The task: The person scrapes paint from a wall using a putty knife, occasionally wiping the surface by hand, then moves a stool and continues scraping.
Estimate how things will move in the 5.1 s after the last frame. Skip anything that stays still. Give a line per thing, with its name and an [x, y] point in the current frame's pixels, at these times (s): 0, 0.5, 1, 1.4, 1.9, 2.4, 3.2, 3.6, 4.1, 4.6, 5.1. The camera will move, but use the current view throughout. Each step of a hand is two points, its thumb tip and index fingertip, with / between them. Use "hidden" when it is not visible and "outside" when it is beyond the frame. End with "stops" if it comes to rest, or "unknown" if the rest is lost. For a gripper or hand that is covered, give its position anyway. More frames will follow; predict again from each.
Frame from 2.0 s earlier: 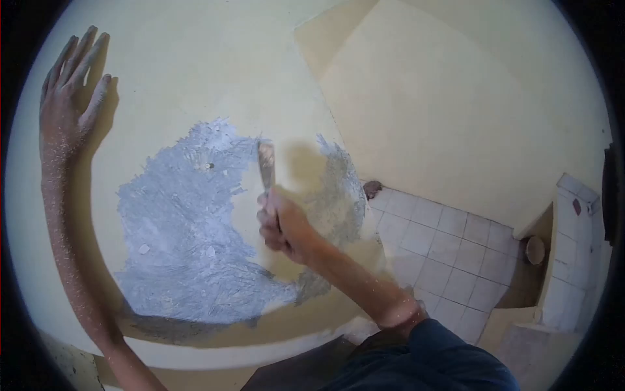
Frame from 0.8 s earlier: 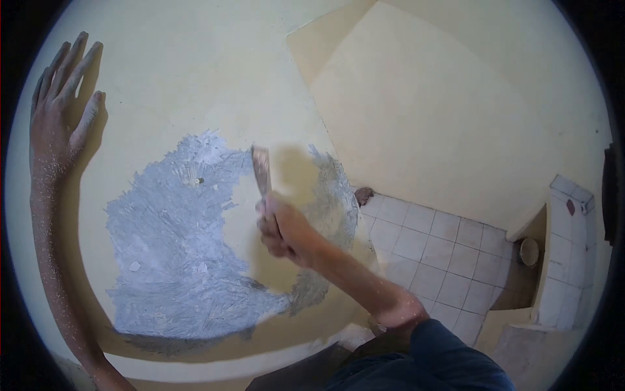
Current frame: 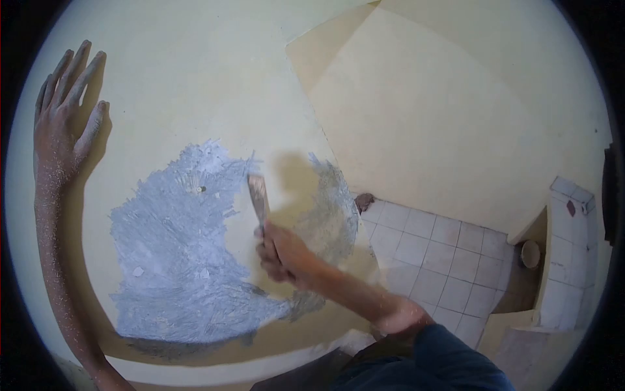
metal putty knife: [262, 215] [286, 177] [306, 208] [262, 206] [264, 188] [263, 190] [262, 195] [256, 179] [260, 178] [258, 180] [255, 191]
right hand: [263, 216]/[260, 233] [290, 177]/[276, 191] [312, 248]/[311, 216] [275, 242]/[267, 210] [283, 224]/[271, 182] [282, 226]/[267, 181] [284, 228]/[265, 185] [278, 212]/[261, 165] [279, 211]/[265, 165] [279, 213]/[263, 165] [273, 220]/[255, 173]

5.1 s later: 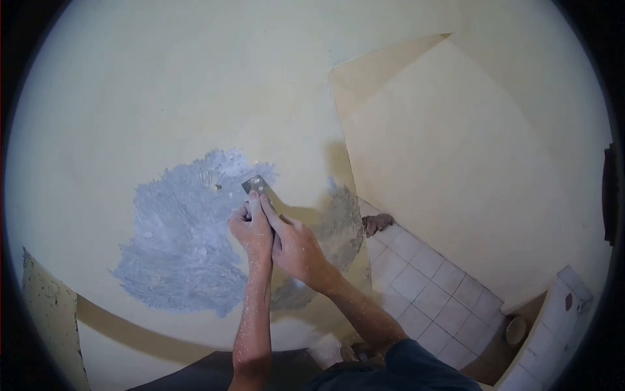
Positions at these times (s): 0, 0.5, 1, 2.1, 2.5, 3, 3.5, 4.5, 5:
metal putty knife: [263, 202] [258, 195] [254, 185] [252, 178] [252, 179] [250, 169] [254, 181] [398, 266] [378, 278]
left hand: [253, 185]/[265, 208] [246, 187]/[258, 205] [242, 175]/[250, 204] [239, 165]/[251, 192] [239, 171]/[251, 197] [239, 160]/[253, 188] [240, 168]/[258, 184] [231, 149]/[229, 128] [208, 110]/[208, 94]
right hand: [270, 231]/[265, 190] [269, 231]/[264, 186] [264, 224]/[260, 177] [263, 217]/[256, 170] [263, 218]/[256, 172] [264, 209]/[254, 162] [274, 212]/[256, 168] [395, 281]/[400, 254] [376, 295]/[379, 264]

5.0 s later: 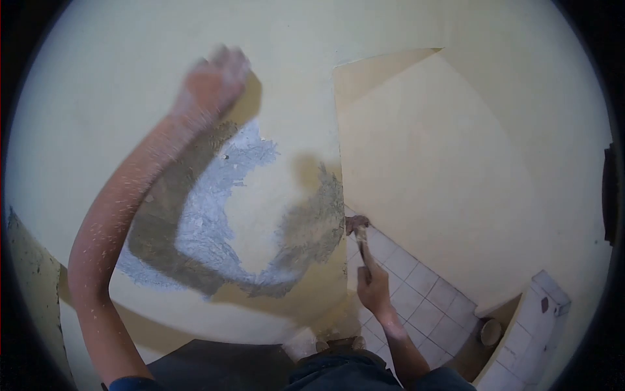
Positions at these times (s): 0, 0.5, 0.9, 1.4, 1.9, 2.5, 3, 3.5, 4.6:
metal putty knife: [365, 254] [260, 178] [262, 164] [263, 161] [263, 157] [265, 150] [262, 149] [259, 152] [259, 156]
left hand: [232, 84]/[234, 70] [156, 111]/[151, 86] [174, 91]/[184, 48] [180, 76]/[190, 32] [180, 76]/[190, 35] [178, 74]/[189, 32] [174, 77]/[188, 34] [176, 78]/[188, 36] [181, 78]/[191, 38]
right hand: [362, 271]/[366, 241] [260, 199]/[263, 166] [265, 189]/[266, 154] [266, 185]/[269, 149] [265, 187]/[268, 151] [266, 176]/[269, 137] [263, 177]/[266, 139] stops

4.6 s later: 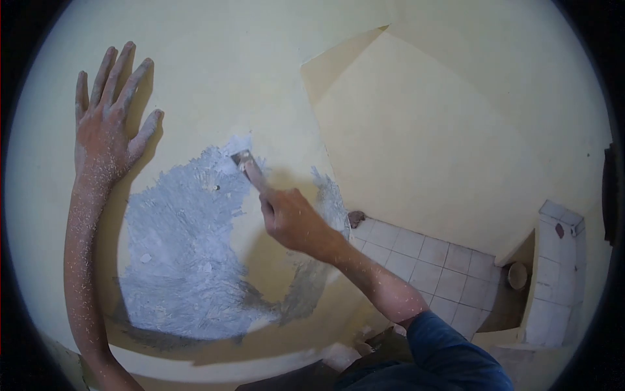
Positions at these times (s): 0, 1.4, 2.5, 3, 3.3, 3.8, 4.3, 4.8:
metal putty knife: [253, 176] [388, 241] [322, 229] [276, 178] [274, 176] [274, 179] [278, 177] [276, 169]
left hand: [146, 111]/[148, 63] [237, 120]/[236, 81] [169, 94]/[186, 40] [187, 106]/[190, 48] [187, 110]/[190, 51] [187, 114]/[188, 54] unknown
right hand: [265, 200]/[256, 157] [392, 251]/[389, 229] [325, 249]/[320, 217] [284, 207]/[276, 171] [282, 210]/[272, 171] [281, 215]/[272, 175] [283, 213]/[277, 173] [282, 206]/[278, 163]

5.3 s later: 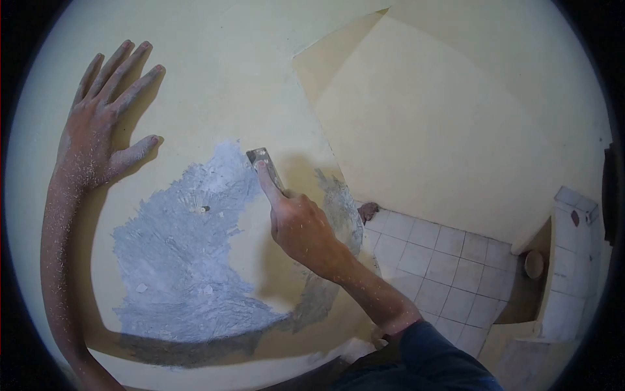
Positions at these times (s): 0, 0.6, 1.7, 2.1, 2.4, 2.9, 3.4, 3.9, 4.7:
metal putty knife: [270, 179] [265, 192] [257, 173] [263, 185] [314, 240] [438, 250] [410, 283] [402, 277] [425, 243]
left hand: [148, 131]/[156, 66] [144, 131]/[155, 67] [155, 138]/[150, 69] [132, 115]/[142, 59] [167, 119]/[151, 59] [358, 302]/[355, 262] [258, 240]/[264, 253] [304, 272]/[310, 236] [326, 228]/[322, 205]
right hand: [280, 215]/[269, 171] [279, 220]/[265, 170] [275, 209]/[261, 156] [282, 224]/[265, 175] [329, 261]/[306, 226] [434, 275]/[435, 239] [412, 305]/[413, 269] [407, 296]/[403, 264] [426, 259]/[426, 236]

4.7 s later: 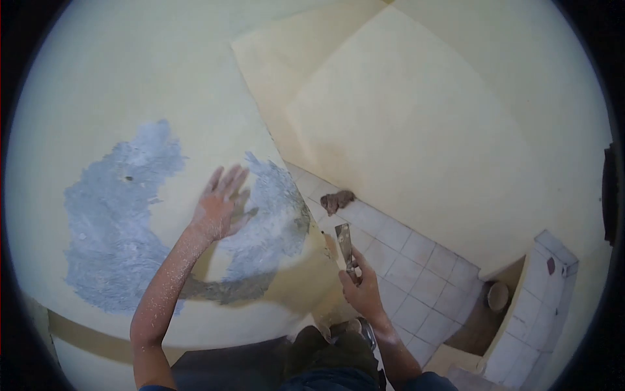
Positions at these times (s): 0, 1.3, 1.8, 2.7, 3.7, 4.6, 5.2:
metal putty knife: [348, 253] [407, 250] [444, 281] [451, 369] [369, 378] [407, 388] [337, 386]
gray plastic stool: [353, 337] [353, 337] [353, 337] [353, 337] [381, 363] hidden hidden
left hand: [246, 212]/[248, 188] [316, 229]/[322, 218] [418, 276]/[428, 264] [445, 356]/[453, 364] [404, 369]/[406, 366] [440, 367]/[437, 364] [337, 387]/[339, 383]
right hand: [344, 271]/[352, 247] [406, 266]/[412, 245] [434, 289]/[451, 284] [443, 362]/[448, 376] [373, 374]/[372, 375] [413, 385]/[407, 385] [354, 389]/[344, 386]

